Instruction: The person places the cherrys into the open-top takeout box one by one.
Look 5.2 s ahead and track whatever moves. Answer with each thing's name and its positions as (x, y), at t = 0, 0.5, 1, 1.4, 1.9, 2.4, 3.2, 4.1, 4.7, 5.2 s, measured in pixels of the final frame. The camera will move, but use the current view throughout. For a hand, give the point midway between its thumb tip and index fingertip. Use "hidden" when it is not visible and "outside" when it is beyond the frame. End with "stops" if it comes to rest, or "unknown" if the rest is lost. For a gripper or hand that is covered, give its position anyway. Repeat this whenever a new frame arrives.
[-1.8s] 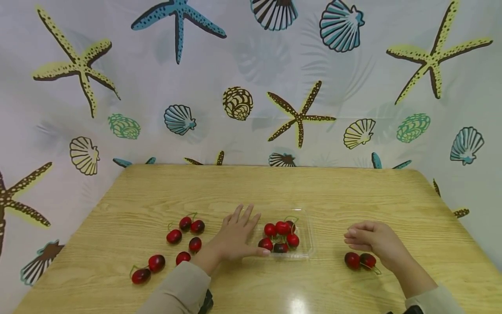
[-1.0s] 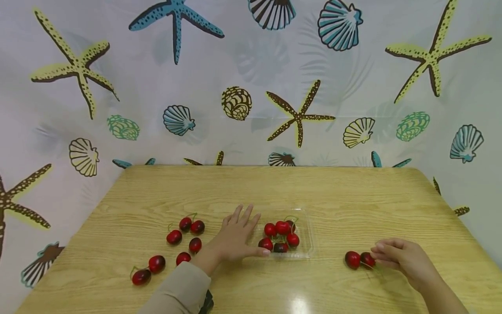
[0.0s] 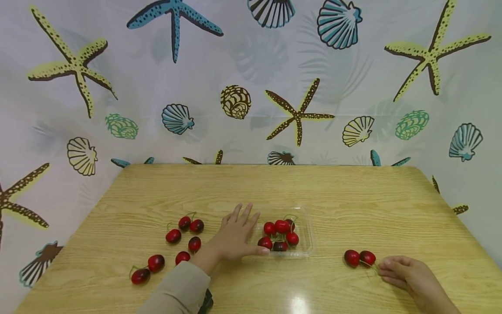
pair of red cherries: (359, 258) (358, 258) (355, 257) (351, 257) (349, 253) (341, 242) (325, 227) (303, 227) (296, 237) (292, 240)
right hand: (354, 251) (348, 253) (344, 253) (342, 251) (339, 244) (333, 233) (319, 219) (295, 211) (281, 216) (275, 218)

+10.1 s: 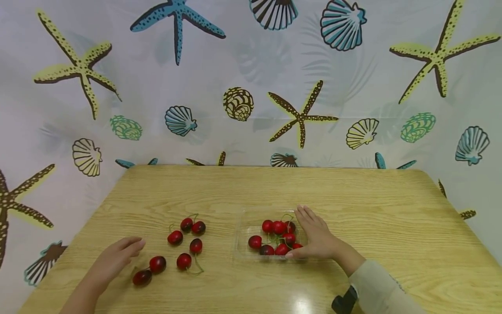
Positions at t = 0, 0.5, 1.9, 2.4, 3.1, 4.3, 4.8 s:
pair of red cherries: (150, 271) (150, 271) (150, 275) (151, 274) (151, 262) (192, 239) (214, 233)
left hand: (142, 231) (135, 242) (134, 259) (131, 257) (127, 248) (167, 226) (187, 219)

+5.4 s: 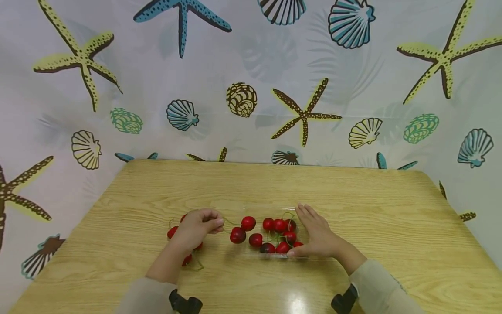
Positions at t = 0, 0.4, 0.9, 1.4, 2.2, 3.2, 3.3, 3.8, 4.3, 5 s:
pair of red cherries: (243, 229) (253, 231) (258, 235) (261, 237) stops
left hand: (214, 214) (224, 214) (231, 216) (236, 218) (239, 220) (231, 215) (229, 214) (211, 213) (189, 209) (169, 203)

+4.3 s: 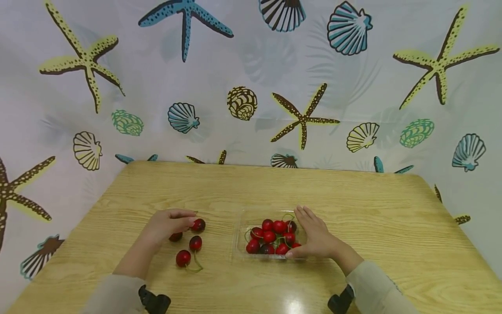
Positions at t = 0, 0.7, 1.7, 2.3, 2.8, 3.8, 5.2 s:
single red cherry: (176, 236) (176, 236) (176, 236) (175, 235) (175, 235) (184, 228) (244, 232)
left hand: (189, 210) (169, 204) (167, 215) (170, 215) (169, 214) (175, 202) (230, 205)

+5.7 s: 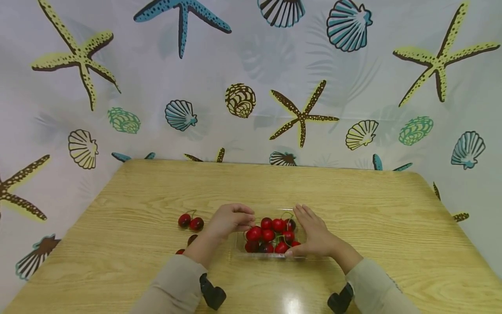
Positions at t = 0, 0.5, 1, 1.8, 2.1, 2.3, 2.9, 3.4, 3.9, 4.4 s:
left hand: (240, 209) (243, 212) (244, 214) (237, 207) (227, 202) (221, 198) (202, 190) (185, 191) (180, 202) (182, 206)

